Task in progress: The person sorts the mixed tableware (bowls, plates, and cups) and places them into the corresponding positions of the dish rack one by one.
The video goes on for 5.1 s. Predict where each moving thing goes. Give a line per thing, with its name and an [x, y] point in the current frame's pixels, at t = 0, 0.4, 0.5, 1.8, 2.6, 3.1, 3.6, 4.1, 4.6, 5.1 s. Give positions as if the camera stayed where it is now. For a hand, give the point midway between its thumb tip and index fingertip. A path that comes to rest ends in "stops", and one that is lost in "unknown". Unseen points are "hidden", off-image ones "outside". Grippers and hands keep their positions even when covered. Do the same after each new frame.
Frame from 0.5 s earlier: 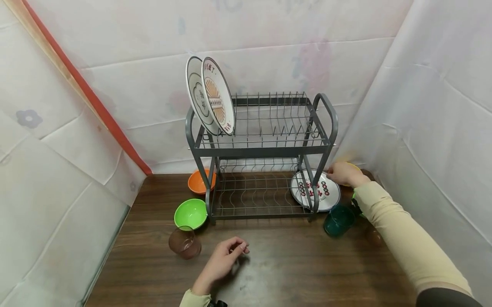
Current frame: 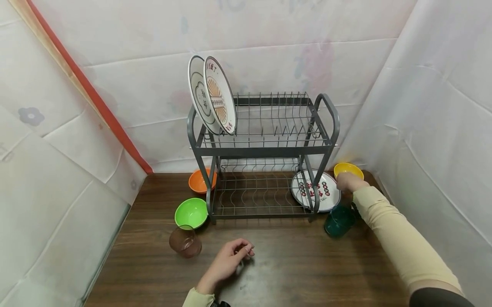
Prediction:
white plate with red Chinese characters: [316, 191] hidden hidden [315, 191] [319, 189] [321, 187] [326, 182] [335, 172] [346, 173] [356, 187]
left hand: [245, 249] [243, 248] [243, 248] [242, 250] [220, 240] [216, 240] [216, 240] [224, 244] [233, 248] [232, 248]

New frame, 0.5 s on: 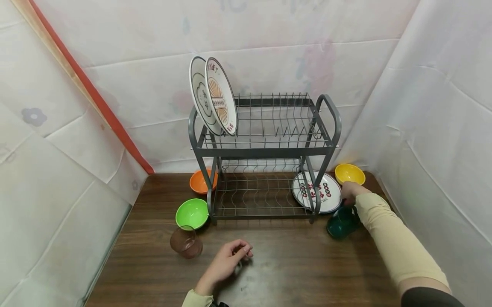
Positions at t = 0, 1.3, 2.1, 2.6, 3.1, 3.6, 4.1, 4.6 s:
white plate with red Chinese characters: hidden [317, 192] [321, 190] [322, 188] [327, 183] [336, 173] [347, 174] [358, 188]
left hand: [244, 249] [243, 251] [221, 241] [217, 241] [216, 241] [225, 245] [234, 249] [233, 249]

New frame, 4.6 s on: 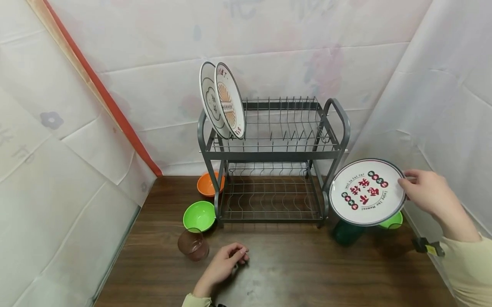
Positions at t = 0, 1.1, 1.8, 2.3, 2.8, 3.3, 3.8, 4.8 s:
white plate with red Chinese characters: [367, 192] [330, 240] [289, 242] [270, 242] [266, 242] [259, 240] [246, 218] [230, 160]
left hand: [240, 252] [225, 239] [233, 231] [240, 234] [236, 233] [230, 226] [213, 206] [189, 160]
right hand: [398, 177] [362, 236] [316, 235] [296, 233] [292, 235] [288, 236] [290, 239] [314, 237]

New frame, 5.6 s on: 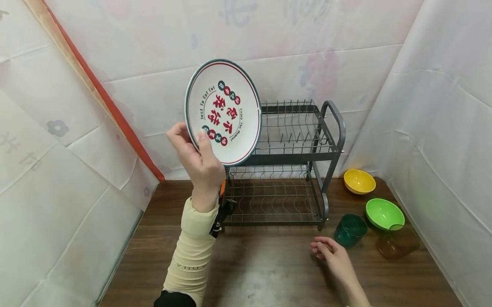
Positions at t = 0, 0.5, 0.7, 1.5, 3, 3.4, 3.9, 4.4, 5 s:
white plate with red Chinese characters: [223, 113] [234, 99] [238, 99] [244, 101] [241, 104] stops
left hand: [191, 129] [211, 112] [218, 110] [232, 110] [231, 110] [232, 113] [226, 136] [226, 178] [238, 219]
right hand: [312, 241] [309, 242] [305, 243] [284, 252] [286, 252] [299, 247] [321, 241] [327, 238] [344, 232]

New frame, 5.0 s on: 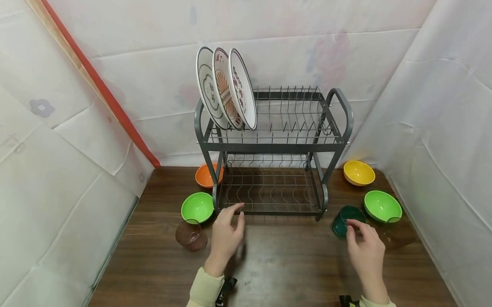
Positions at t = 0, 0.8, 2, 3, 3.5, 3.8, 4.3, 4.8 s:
translucent teal cup: [347, 222] [347, 224] [308, 231] [273, 238] [270, 235] [267, 234] [256, 210] [246, 176]
left hand: [237, 210] [231, 233] [246, 230] [265, 242] [259, 236] [257, 232] [250, 206] [242, 172]
right hand: [343, 226] [339, 227] [306, 234] [283, 238] [281, 239] [275, 243] [269, 247] [278, 245]

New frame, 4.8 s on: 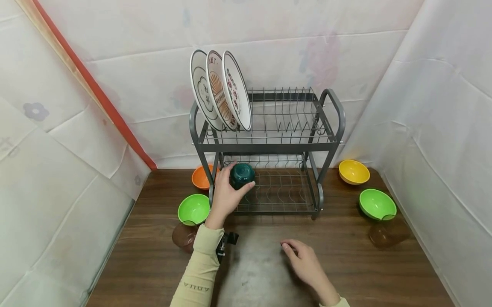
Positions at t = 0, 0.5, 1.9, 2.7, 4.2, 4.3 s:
translucent teal cup: [242, 177] [238, 160] [235, 151] [235, 151] [233, 157] [233, 157]
left hand: [238, 173] [234, 157] [227, 148] [228, 145] [254, 208] [254, 214]
right hand: [275, 244] [287, 238] [325, 234] [321, 235] [326, 234] [326, 234]

